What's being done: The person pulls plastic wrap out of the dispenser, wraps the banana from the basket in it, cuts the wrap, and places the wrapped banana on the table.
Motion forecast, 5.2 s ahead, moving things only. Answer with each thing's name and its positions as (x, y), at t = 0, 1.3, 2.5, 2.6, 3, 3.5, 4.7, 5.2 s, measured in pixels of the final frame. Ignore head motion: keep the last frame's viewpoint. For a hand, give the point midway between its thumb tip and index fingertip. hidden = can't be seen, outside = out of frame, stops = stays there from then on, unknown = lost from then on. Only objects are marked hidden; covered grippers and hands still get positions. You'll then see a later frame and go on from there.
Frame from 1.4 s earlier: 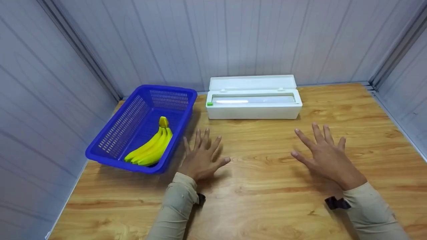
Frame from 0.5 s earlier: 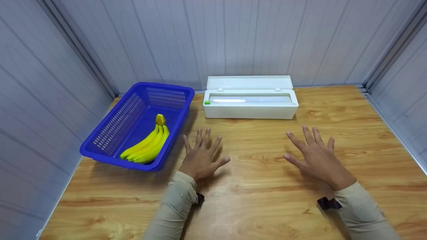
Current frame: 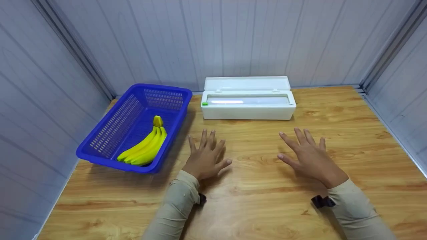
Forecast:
right hand: (278, 143) (274, 131) (275, 120) (274, 120) (278, 115) (279, 112) (276, 105) (276, 104)

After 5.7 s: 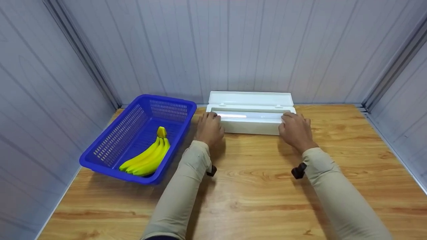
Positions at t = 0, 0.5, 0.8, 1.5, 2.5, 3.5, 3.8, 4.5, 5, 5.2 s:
left hand: (219, 122) (218, 121) (218, 118) (221, 115) (219, 112) (218, 112) (218, 111) (217, 115) stops
right hand: (280, 121) (278, 120) (280, 121) (278, 119) (280, 121) (283, 116) (286, 114) stops

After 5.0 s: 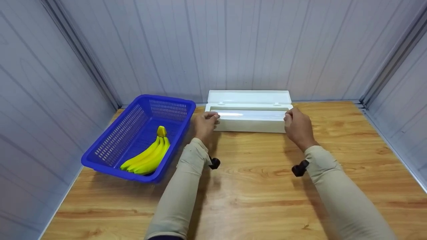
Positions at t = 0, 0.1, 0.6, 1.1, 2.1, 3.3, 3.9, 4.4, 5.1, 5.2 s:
left hand: (216, 114) (215, 113) (216, 120) (219, 121) (216, 114) (217, 108) (217, 104) (216, 101) stops
right hand: (285, 113) (285, 113) (284, 113) (283, 115) (281, 124) (281, 114) (280, 110) (282, 107) (284, 104) (284, 103)

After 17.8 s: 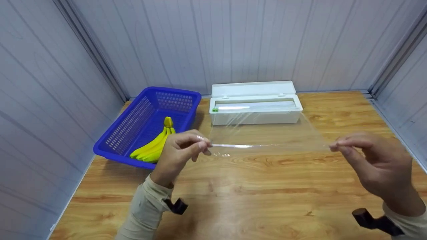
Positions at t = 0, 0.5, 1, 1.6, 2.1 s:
clear plastic wrap: hidden (262, 137) (260, 147) (258, 155) (258, 156)

